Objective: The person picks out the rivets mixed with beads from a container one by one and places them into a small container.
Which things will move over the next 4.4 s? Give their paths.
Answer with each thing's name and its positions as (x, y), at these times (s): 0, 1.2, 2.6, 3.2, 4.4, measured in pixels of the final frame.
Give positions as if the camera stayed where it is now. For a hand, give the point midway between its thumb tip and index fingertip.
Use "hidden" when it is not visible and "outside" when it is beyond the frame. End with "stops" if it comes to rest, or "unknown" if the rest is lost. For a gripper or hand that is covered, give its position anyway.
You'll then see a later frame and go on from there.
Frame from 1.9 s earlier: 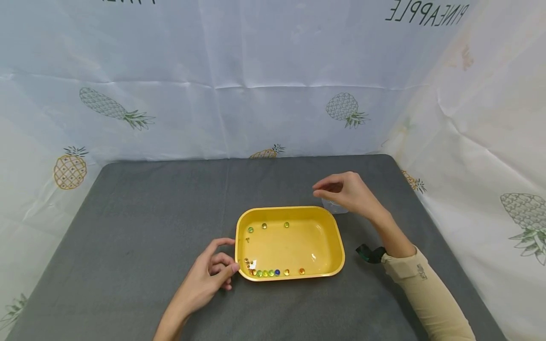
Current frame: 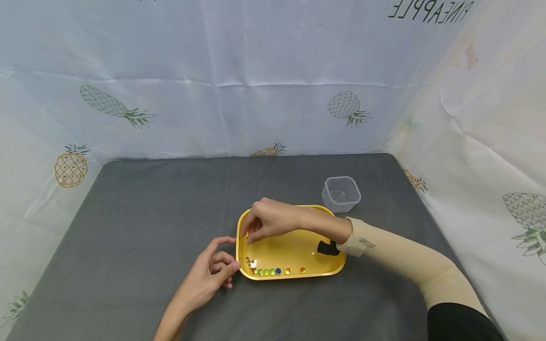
small metal rivet: (247, 259) (248, 259) (250, 253) (254, 238) (297, 199)
right hand: (244, 244) (247, 262) (250, 255) (256, 242) (301, 203)

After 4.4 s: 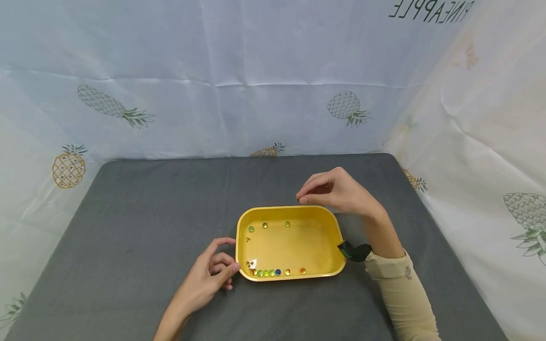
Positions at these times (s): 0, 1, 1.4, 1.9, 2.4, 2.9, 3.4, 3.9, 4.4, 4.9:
small metal rivet: (298, 200) (325, 182) (333, 181) (335, 183) (335, 184) (335, 185) (334, 185) hidden hidden hidden
right hand: (302, 204) (329, 185) (335, 183) (339, 184) (338, 185) (338, 185) (337, 185) (336, 182) (319, 177) (285, 193)

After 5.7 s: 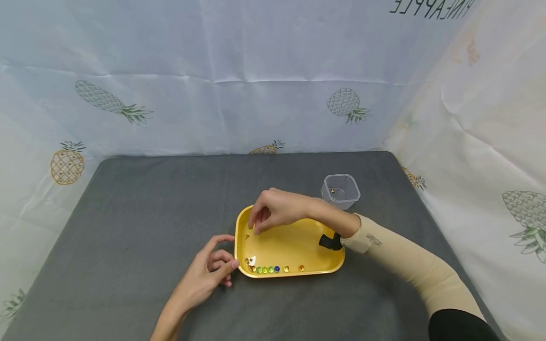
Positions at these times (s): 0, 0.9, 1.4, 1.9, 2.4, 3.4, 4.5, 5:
small metal rivet: (247, 237) (247, 237) (249, 239) (248, 242) (249, 239) (263, 215) (306, 194) (322, 188)
right hand: (252, 233) (247, 243) (247, 246) (248, 247) (249, 240) (263, 220) (307, 197) (326, 191)

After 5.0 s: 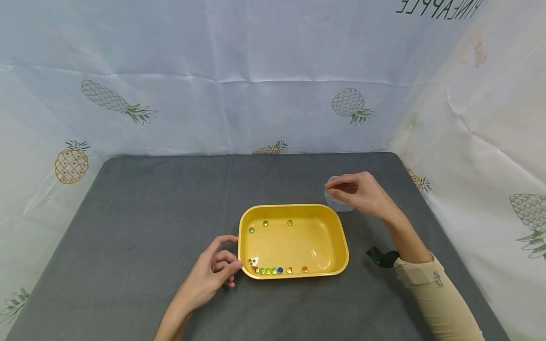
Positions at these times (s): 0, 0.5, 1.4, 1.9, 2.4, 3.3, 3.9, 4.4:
small metal rivet: (327, 189) (339, 188) (339, 188) (339, 188) hidden hidden hidden hidden
right hand: (331, 192) (342, 189) (342, 190) (342, 190) (341, 186) (325, 187) (295, 200) (266, 217)

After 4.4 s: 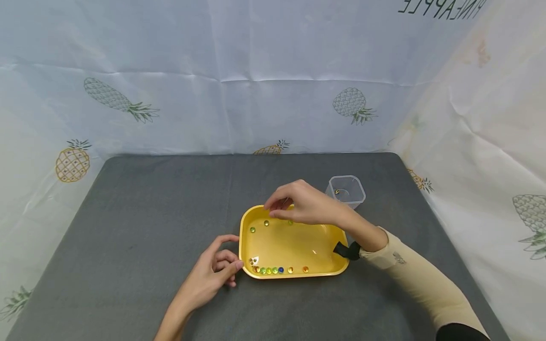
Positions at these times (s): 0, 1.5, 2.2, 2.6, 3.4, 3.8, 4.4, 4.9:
small metal rivet: (251, 260) (251, 260) (250, 261) (250, 261) (252, 260) (255, 260) (257, 253) (261, 242)
right hand: (267, 216) (250, 258) (248, 264) (249, 266) (251, 261) (255, 264) (256, 256) (260, 245)

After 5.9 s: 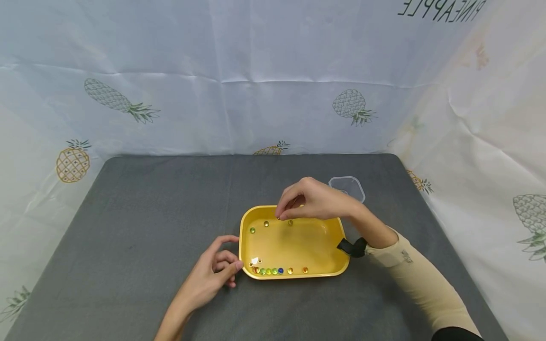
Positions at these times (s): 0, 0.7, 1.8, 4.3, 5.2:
small metal rivet: (278, 219) (302, 202) (332, 188) (338, 190) hidden
right hand: (279, 222) (305, 204) (336, 190) (341, 191) (318, 194)

